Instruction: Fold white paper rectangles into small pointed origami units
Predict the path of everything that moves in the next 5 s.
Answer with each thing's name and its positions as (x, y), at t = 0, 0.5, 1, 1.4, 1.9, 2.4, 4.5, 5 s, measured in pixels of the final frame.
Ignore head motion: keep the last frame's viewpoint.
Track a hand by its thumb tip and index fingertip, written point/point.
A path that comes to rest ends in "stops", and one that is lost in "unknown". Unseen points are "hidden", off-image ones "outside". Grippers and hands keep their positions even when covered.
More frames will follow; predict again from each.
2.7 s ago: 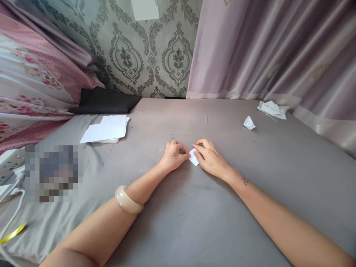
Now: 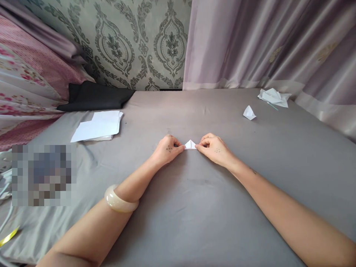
left hand: (185, 147)/(181, 152) (184, 147)/(180, 154) (184, 146)/(181, 149) (185, 146)/(193, 148) (185, 146)/(193, 150) (183, 145)/(185, 142) unknown
right hand: (196, 145)/(200, 153) (196, 145)/(202, 153) (196, 146)/(203, 151) (205, 143)/(203, 145) (208, 154)/(198, 153) (196, 158)/(190, 149) (191, 145)/(192, 144) (190, 145)/(192, 138)

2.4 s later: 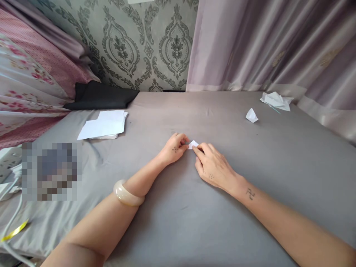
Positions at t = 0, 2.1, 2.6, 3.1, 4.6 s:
right hand: (199, 158)/(193, 149) (194, 146)/(195, 145) (194, 146)/(196, 138) unknown

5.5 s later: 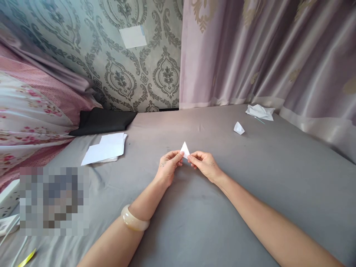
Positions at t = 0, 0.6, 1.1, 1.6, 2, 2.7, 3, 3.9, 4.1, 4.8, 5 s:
small white folded paper: (185, 151) (187, 153) (187, 154) (192, 156) (193, 158) (193, 168) (192, 167) (191, 155) (191, 156) (185, 161) (186, 156)
left hand: (185, 152)/(184, 154) (188, 153)/(185, 154) (188, 154)/(187, 155) (192, 156)/(191, 157) (190, 154)/(192, 160) (194, 168)/(193, 171) (194, 167)/(195, 169) (191, 156)/(188, 151) (190, 156)/(188, 152) (188, 151)/(185, 157) (189, 148)/(186, 154)
right hand: (187, 157)/(188, 160) (190, 152)/(191, 151) (188, 153)/(191, 153) (192, 156)/(192, 156) (194, 159)/(193, 158) (196, 166)/(194, 169) (194, 164)/(194, 168) (193, 157)/(193, 152) (193, 156)/(191, 154) (186, 155)/(185, 160) (185, 151)/(187, 157)

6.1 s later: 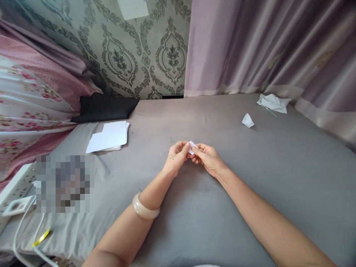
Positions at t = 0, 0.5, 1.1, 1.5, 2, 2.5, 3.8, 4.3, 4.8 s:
small white folded paper: (192, 148) (189, 148) (189, 148) (188, 150) (189, 151) (190, 154) stops
left hand: (192, 143)/(192, 147) (189, 146)/(186, 140) (186, 142)/(189, 148) (192, 151)/(194, 147) (190, 151)/(194, 148) (191, 154)/(194, 153) (190, 155)/(191, 155) stops
right hand: (190, 146)/(191, 151) (195, 145)/(193, 144) (193, 148)/(188, 147) (193, 148)/(189, 148) (194, 148)/(188, 148) (194, 152)/(188, 153) stops

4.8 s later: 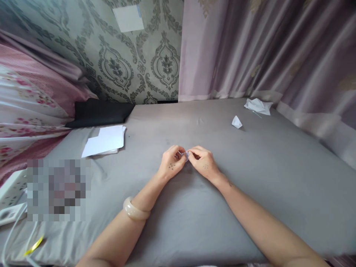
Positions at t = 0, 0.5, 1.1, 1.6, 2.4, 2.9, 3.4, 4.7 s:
left hand: (185, 155)/(186, 155) (179, 157)/(185, 155) (176, 161)/(182, 160) (183, 161)/(185, 160) (184, 161)/(185, 162) (183, 160)/(184, 160) stops
right hand: (190, 153)/(185, 154) (193, 154)/(188, 153) (190, 162)/(185, 162) (190, 159)/(187, 160) (187, 161)/(184, 161) (188, 161)/(187, 159) (191, 159)/(185, 156) (191, 163)/(183, 158)

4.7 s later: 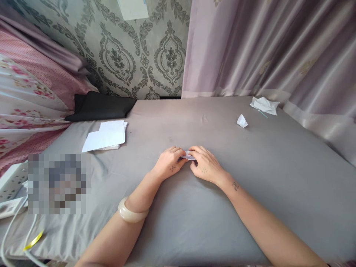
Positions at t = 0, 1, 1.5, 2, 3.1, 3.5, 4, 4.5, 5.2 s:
left hand: (187, 159)/(186, 157) (186, 156)/(187, 159) (184, 157)/(187, 160) (187, 158)/(187, 161) (185, 159)/(188, 159) (189, 150)/(189, 148) (192, 152)/(192, 154) (191, 157)/(192, 157) (190, 155)/(191, 158)
right hand: (195, 162)/(187, 156) (196, 154)/(193, 157) (195, 155)/(192, 158) (194, 157)/(193, 162) (194, 156)/(193, 161) (192, 155)/(189, 155) (193, 155)/(190, 155) (193, 156)/(191, 160) (193, 157)/(188, 156)

